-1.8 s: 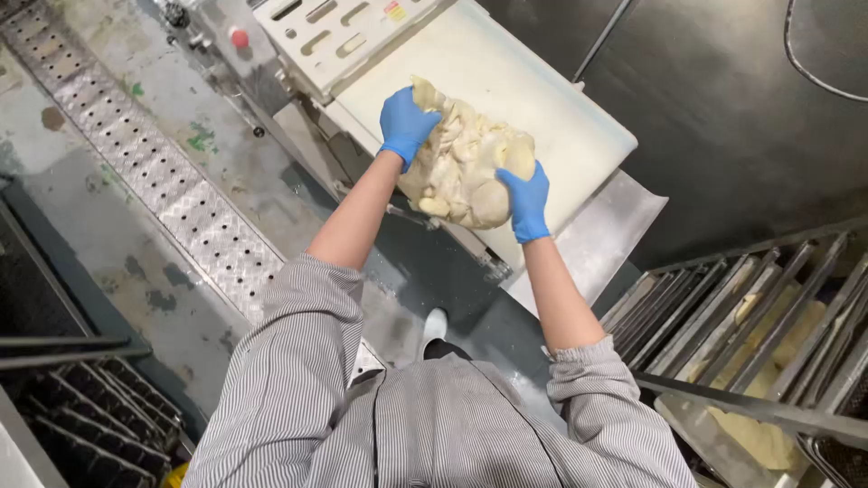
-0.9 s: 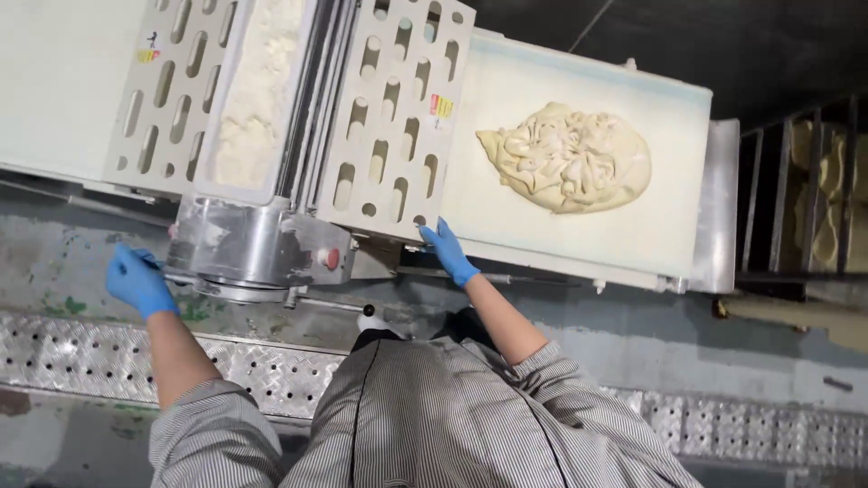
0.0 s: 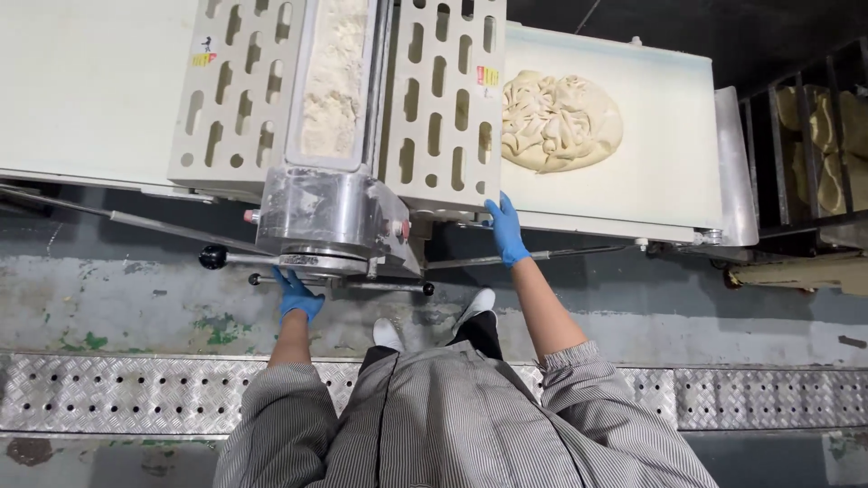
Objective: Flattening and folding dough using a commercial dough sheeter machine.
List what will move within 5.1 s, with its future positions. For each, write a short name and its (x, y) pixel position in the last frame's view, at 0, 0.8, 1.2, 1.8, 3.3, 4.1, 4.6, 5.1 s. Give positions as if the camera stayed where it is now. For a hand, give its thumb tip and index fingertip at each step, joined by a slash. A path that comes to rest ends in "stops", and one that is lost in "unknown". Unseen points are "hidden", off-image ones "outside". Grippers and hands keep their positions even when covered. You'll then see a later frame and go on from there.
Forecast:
thickness lever with large black knob: (213, 256) (213, 256) (213, 256) (213, 256) (280, 259) (284, 258) (340, 263) (350, 267)
metal control bar with small black ball ends: (340, 283) (340, 282) (345, 280) (347, 284) (355, 254) (355, 254) (358, 282) (370, 274)
left hand: (323, 293)/(289, 268) (321, 291)/(285, 276) (322, 295)/(293, 264) (324, 299)/(297, 269) (326, 221)/(343, 206) (326, 219)/(346, 207) (382, 238)/(390, 225) (387, 257)/(389, 244)
right hand: (487, 199)/(495, 188) (488, 196)/(503, 182) (485, 197)/(496, 188) (464, 229)/(505, 203) (469, 128)/(494, 115) (462, 140)/(487, 114) (402, 300)/(416, 297) (435, 199)/(426, 187)

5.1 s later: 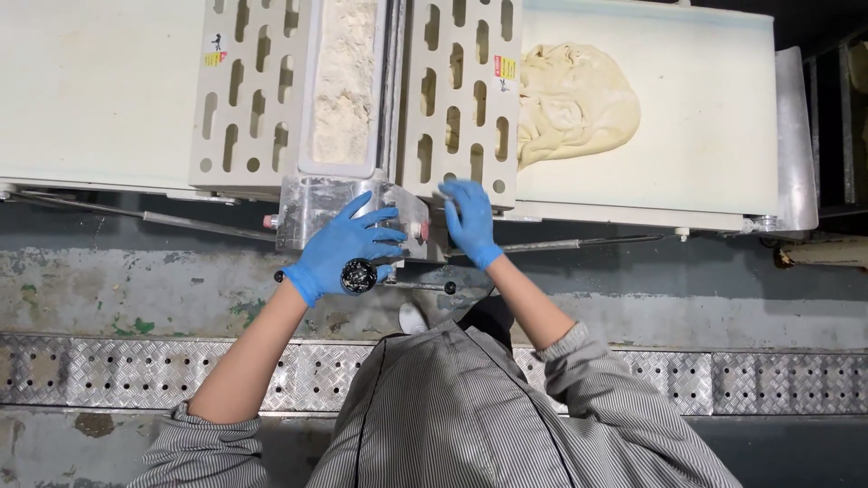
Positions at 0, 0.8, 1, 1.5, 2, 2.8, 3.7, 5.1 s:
thickness lever with large black knob: (358, 277) (356, 274) (360, 272) (361, 275) (363, 272) (403, 276) (401, 277) (395, 280)
metal control bar with small black ball ends: (380, 283) (380, 283) (380, 283) (372, 282) (369, 281) (355, 279) (357, 289) (357, 289)
left hand: (394, 268)/(397, 253) (388, 264)/(400, 254) (390, 267)/(400, 255) (393, 267)/(399, 267) (385, 270)/(395, 264) (422, 275)/(411, 253) (404, 246)/(413, 232) (418, 312)/(421, 316)
right hand: (447, 199)/(437, 186) (429, 176)/(445, 141) (427, 237)/(431, 206) (429, 287)/(432, 283) (432, 287)/(434, 283) (427, 300)/(430, 277) (484, 220)/(487, 217) (660, 102)/(651, 93)

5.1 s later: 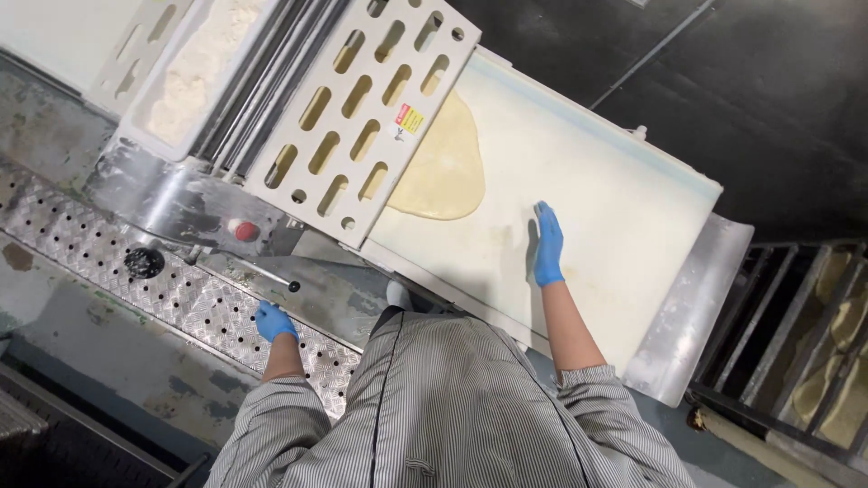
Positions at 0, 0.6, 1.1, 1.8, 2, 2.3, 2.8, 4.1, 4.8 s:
pale yellow dough: (434, 163) (480, 191) (487, 183) (503, 188) (507, 190) (522, 195) (564, 206) (588, 194) (504, 164)
left hand: (257, 297)/(265, 302) (283, 269)/(290, 277) (281, 264)/(292, 273) (401, 180)/(389, 188) (402, 170)/(403, 175) (481, 184)/(459, 165) (541, 236)/(550, 232) (562, 139)/(575, 128) (403, 243)/(411, 223)
right hand: (547, 214)/(547, 203) (549, 240)/(564, 246) (506, 186)/(519, 180) (509, 293)/(511, 286) (531, 261)/(528, 258) (523, 259)/(516, 262) (576, 264)/(565, 269) (569, 202)/(592, 200) (481, 214)/(494, 199)

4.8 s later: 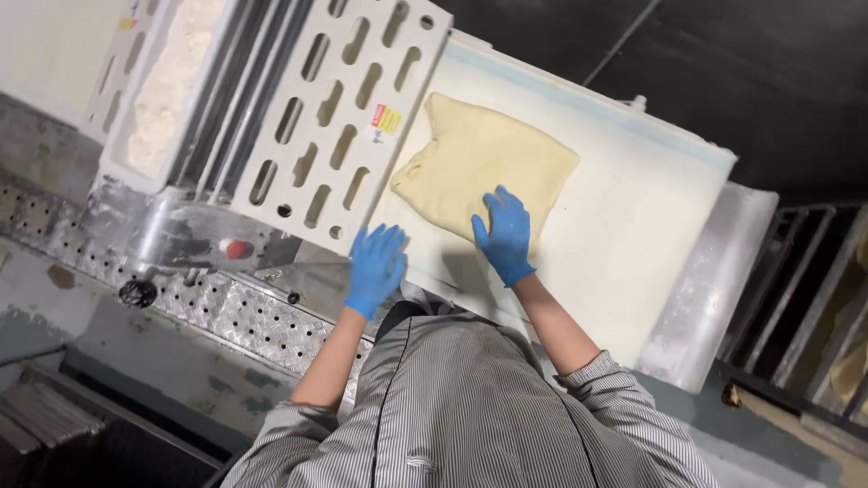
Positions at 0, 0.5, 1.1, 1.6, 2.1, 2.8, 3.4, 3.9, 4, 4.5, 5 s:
pale yellow dough: (481, 171) (443, 183) (322, 207) stops
thickness lever with large black knob: (137, 293) (5, 237) (79, 213) (79, 213) (79, 213) (79, 213) (30, 231) (70, 260) (72, 259) (70, 261) (59, 265)
metal control bar with small black ball ends: (237, 277) (237, 277) (246, 256) (257, 254) (262, 256) (260, 257) (240, 262) (238, 255) stops
left hand: (396, 252)/(401, 231) (43, 203)/(56, 222) (221, 255)/(206, 227) (222, 251)/(206, 223) (226, 259)/(217, 231) (236, 264)/(225, 234) outside/(36, 221) (74, 230)/(88, 263) (74, 230)/(89, 262) (69, 231)/(87, 263) (62, 233)/(78, 268)
right hand: (473, 215)/(486, 198) (439, 206)/(465, 175) (342, 228)/(356, 220) (373, 225)/(375, 217) (396, 220)/(403, 214) (384, 242)/(394, 239) (278, 310)/(291, 277) (286, 309)/(295, 271) stops

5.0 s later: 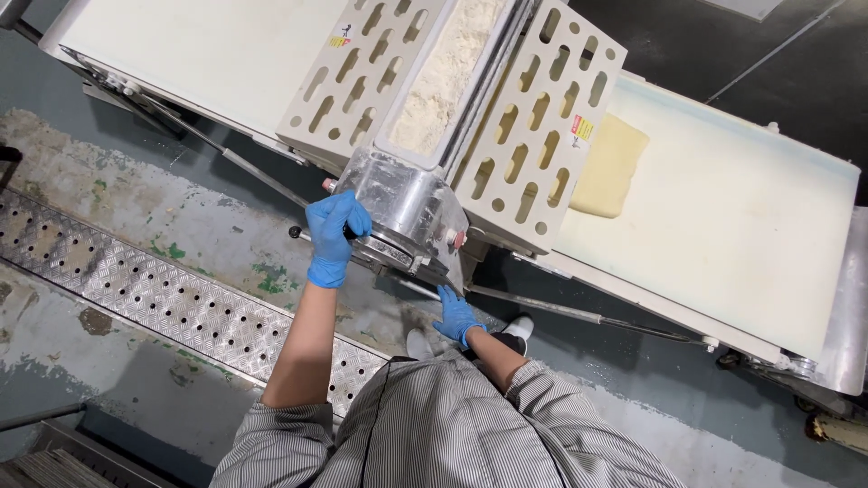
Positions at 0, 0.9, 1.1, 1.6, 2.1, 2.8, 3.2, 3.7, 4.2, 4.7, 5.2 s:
thickness lever with large black knob: (347, 226) (398, 248) (397, 246) (397, 246) (396, 246) (412, 258) (422, 265) stops
left hand: (353, 195)/(356, 233) (435, 254)/(434, 240) (434, 255)/(431, 241) (434, 256)/(430, 243) (433, 255)/(430, 242) (435, 253)/(432, 242) (448, 272)/(432, 251) (452, 269)/(437, 253) stops

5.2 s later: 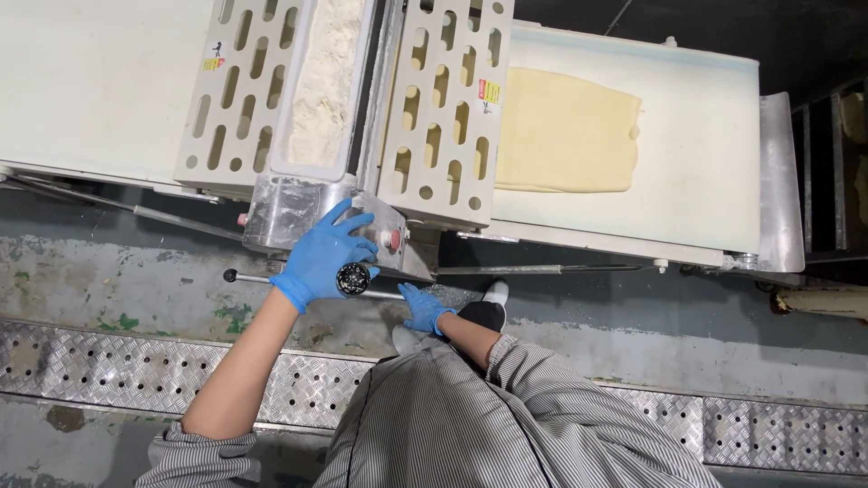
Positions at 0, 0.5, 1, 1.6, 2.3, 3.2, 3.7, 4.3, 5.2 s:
thickness lever with large black knob: (353, 278) (371, 275) (373, 273) (373, 271) (374, 272) (376, 273) (378, 275) (387, 277) (340, 291)
metal control bar with small black ball ends: (325, 287) (346, 288) (346, 286) (346, 285) (344, 285) (345, 285) (345, 286) (337, 289) (337, 289)
left hand: (381, 271)/(368, 258) (385, 266)/(371, 255) (382, 273)/(369, 256) (381, 270)/(368, 254) (377, 266)/(367, 255) (375, 261)/(363, 257) (382, 259)/(366, 254) (377, 266)/(382, 253) (575, 193)/(563, 168)
right hand: (404, 322)/(398, 283) (400, 304)/(408, 300) (401, 309)/(405, 291) (402, 311)/(406, 291) (402, 311)/(407, 291) (404, 310)/(407, 291) (402, 309)/(409, 293) (461, 267)/(459, 263) (611, 162)/(626, 134)

